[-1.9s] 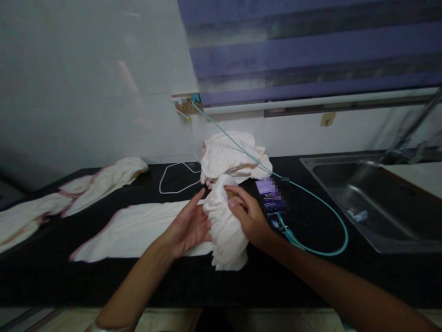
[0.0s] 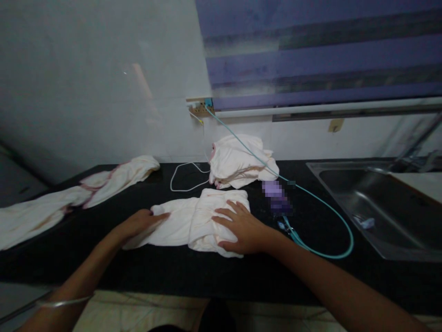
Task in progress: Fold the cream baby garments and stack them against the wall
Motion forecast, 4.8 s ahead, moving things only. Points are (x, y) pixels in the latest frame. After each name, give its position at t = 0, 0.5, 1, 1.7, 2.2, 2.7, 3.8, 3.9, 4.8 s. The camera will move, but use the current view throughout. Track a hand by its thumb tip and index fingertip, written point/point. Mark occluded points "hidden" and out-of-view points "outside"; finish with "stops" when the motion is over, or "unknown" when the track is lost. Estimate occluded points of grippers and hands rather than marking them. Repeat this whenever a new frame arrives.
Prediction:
cream baby pants with pink trim: (200, 221) (208, 218) (222, 222) (223, 224) (221, 224) (234, 253) (233, 251) (233, 249) (228, 230)
right hand: (220, 250)/(213, 221) (220, 248)/(213, 221) (222, 246)/(215, 223) (239, 208)/(234, 205) (223, 237)/(219, 236) (230, 225)/(245, 235) (238, 213)/(234, 212) (241, 212)/(237, 210) (236, 211)/(232, 204)

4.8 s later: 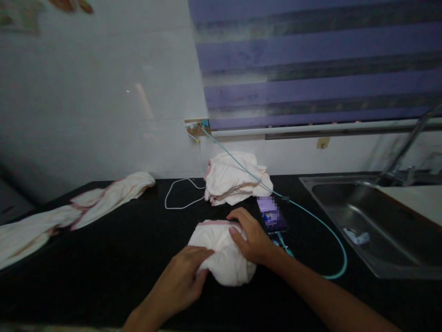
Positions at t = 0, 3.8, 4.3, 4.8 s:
cream baby pants with pink trim: (222, 251) (233, 162) stops
left hand: (202, 269)/(217, 258) (247, 162)/(241, 156) unknown
right hand: (230, 231)/(226, 223) (216, 248)/(212, 242) (215, 249)/(211, 243) (210, 267)/(213, 266)

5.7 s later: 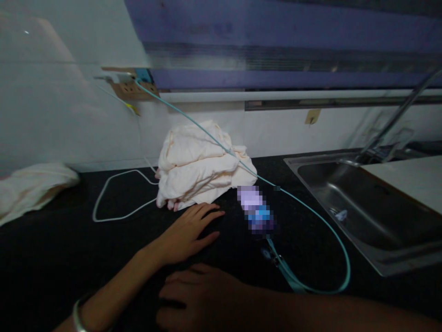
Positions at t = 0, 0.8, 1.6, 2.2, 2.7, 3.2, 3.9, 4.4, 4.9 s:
cream baby shirt with pink trim: (33, 188) (33, 188) (33, 188) (33, 188) (33, 188) (33, 188) outside outside hidden
left hand: (217, 234)/(225, 215) (218, 238)/(229, 220) (218, 238)/(227, 216) (217, 240)/(227, 217) (136, 196)/(131, 205) (86, 200)/(35, 208) (43, 214)/(16, 215) (43, 231)/(36, 240) (130, 305)/(122, 313)
right hand: outside/(166, 325) outside/(151, 330) outside/(152, 329) outside outside outside unknown

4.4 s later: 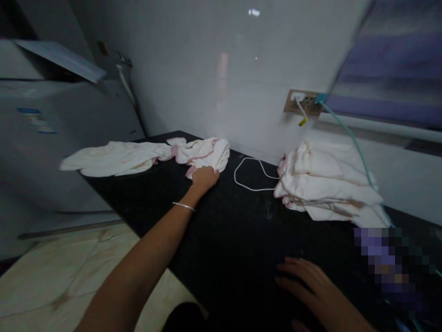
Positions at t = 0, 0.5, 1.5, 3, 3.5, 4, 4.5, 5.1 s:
cream baby shirt with pink trim: (206, 154) (234, 211) hidden hidden hidden outside (325, 300) (310, 278)
left hand: (218, 171)/(210, 174) (268, 250)/(253, 250) (290, 224)/(288, 214) (316, 258)/(311, 251) (337, 258)/(323, 241) (341, 267)/(332, 254) (352, 270)/(332, 268) (311, 234)/(299, 237)
right hand: (298, 318)/(276, 285) (304, 288)/(292, 252) (344, 282)/(331, 246) (357, 287)/(344, 279) (353, 275)/(341, 262) (334, 283)/(325, 265) (337, 301)/(330, 280) (405, 316)/(371, 315)

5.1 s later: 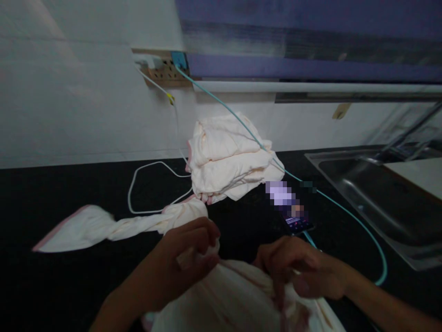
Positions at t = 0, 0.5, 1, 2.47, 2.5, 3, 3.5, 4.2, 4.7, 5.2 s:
cream baby shirt with pink trim: (231, 295) outside outside outside outside outside outside outside outside (240, 331)
left hand: (217, 250)/(210, 259) (216, 247)/(194, 266) (133, 255)/(123, 242) outside/(139, 321) outside/(141, 324) outside outside outside/(147, 329) outside (195, 224)/(193, 214)
right hand: (290, 305)/(277, 300) (278, 310)/(270, 292) (293, 224)/(289, 215) (261, 309)/(252, 217) (262, 305)/(253, 218) (300, 327)/(299, 296) outside/(342, 312) outside outside (268, 199)/(268, 196)

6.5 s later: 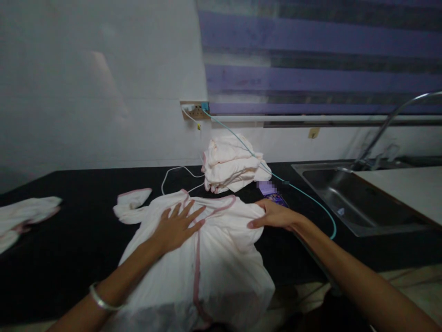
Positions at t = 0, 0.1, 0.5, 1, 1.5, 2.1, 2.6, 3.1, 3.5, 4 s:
cream baby shirt with pink trim: (200, 256) (197, 257) (197, 260) (198, 258) (194, 256) (198, 257) (241, 262) (228, 263) (227, 267) (211, 263)
left hand: (200, 223)/(203, 208) (200, 224)/(203, 209) (203, 222)/(204, 209) (198, 222)/(202, 205) (186, 205)/(194, 197) (157, 201)/(158, 197) (149, 209)/(147, 214) (167, 205)/(165, 202) (216, 235)/(219, 217) (195, 216)/(195, 198)
right hand: (247, 229)/(244, 223) (253, 226)/(247, 220) (269, 252)/(262, 242) (238, 222)/(246, 216) (239, 195)/(240, 191) (258, 191)/(258, 188) (301, 201)/(301, 198) (323, 221)/(327, 219) (310, 227)/(316, 227) (330, 246)/(327, 247)

